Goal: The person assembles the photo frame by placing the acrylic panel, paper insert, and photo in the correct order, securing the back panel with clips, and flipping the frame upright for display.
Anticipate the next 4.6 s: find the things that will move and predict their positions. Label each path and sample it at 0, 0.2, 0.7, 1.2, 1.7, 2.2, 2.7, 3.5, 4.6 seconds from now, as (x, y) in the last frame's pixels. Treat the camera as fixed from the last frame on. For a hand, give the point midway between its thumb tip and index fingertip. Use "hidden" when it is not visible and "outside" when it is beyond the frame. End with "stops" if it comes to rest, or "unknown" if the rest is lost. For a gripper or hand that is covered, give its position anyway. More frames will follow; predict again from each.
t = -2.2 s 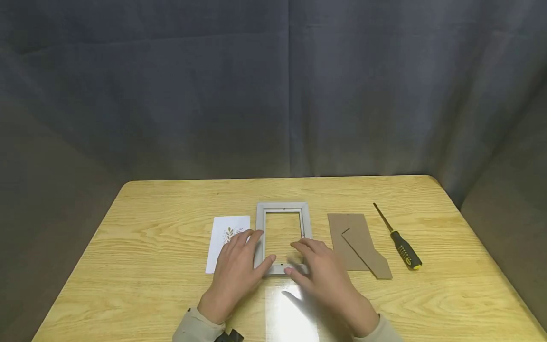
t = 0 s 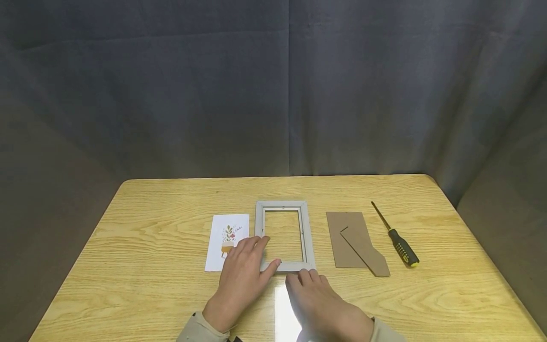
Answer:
clear acrylic panel: (300, 307) (302, 306) (303, 307) (307, 292) (317, 267) (316, 246) (310, 230) (297, 216) (287, 225)
left hand: (275, 244) (276, 245) (276, 245) (279, 247) (277, 245) (274, 243) (270, 239) (266, 237) (265, 237)
right hand: (291, 310) (290, 312) (289, 292) (298, 261) (304, 238) (305, 218) (302, 200) (290, 186) (275, 197)

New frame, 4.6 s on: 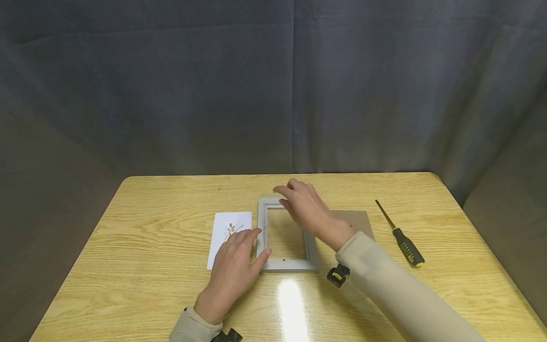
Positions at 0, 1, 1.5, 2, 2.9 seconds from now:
right hand: (278, 195) (278, 201) (280, 204) (281, 206) (280, 210)

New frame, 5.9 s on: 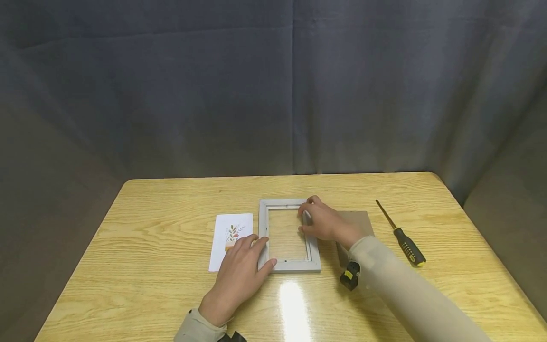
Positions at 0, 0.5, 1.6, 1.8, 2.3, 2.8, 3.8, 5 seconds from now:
left hand: (273, 245) (273, 245) (271, 244) (272, 244) (272, 244) (262, 236) (249, 247) (235, 237)
right hand: (299, 219) (300, 213) (301, 223) (303, 226) (302, 233) (297, 239) (294, 243) (293, 243)

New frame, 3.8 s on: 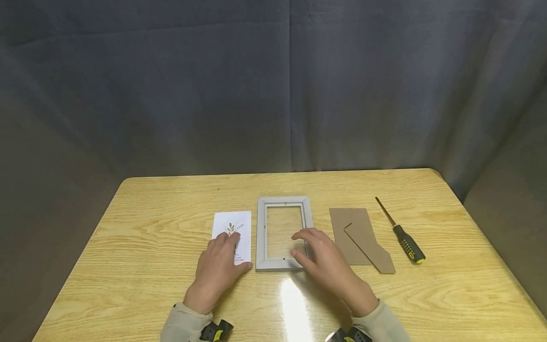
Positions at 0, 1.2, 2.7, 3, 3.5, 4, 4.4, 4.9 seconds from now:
white paper with flower print: (230, 239) (230, 233) (235, 216) (247, 215) (260, 217) (270, 225) (273, 226) (280, 227)
left hand: (248, 245) (233, 235) (230, 220) (242, 223) (256, 228) (263, 233) (267, 236) (269, 237)
right hand: (292, 241) (292, 241) (298, 236) stops

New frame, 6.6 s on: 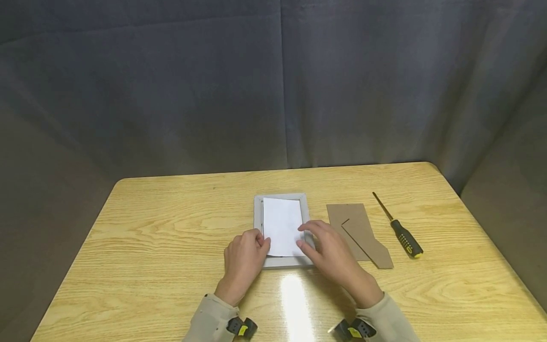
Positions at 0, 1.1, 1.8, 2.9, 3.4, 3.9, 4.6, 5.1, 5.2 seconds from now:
left hand: (267, 240) (269, 239) (269, 239) (270, 232) (271, 231) (274, 232) (282, 236) (290, 242) (291, 243)
right hand: (298, 232) (298, 232) (298, 232) (298, 232) (298, 232) (299, 231) (310, 224) (322, 219) (325, 219)

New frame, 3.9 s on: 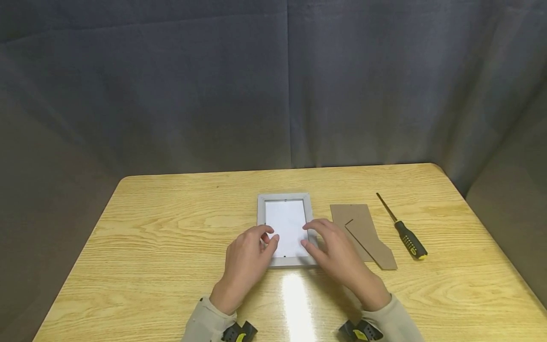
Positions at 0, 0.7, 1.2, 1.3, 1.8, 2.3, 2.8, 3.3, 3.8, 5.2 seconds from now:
left hand: (277, 232) (286, 236) (293, 241) (294, 242) (298, 245) (303, 250) (310, 258) (312, 262) stops
right hand: (302, 231) (314, 224) (326, 219) (328, 219) (339, 219) (343, 224) (348, 228) (354, 232) (357, 231) (357, 229)

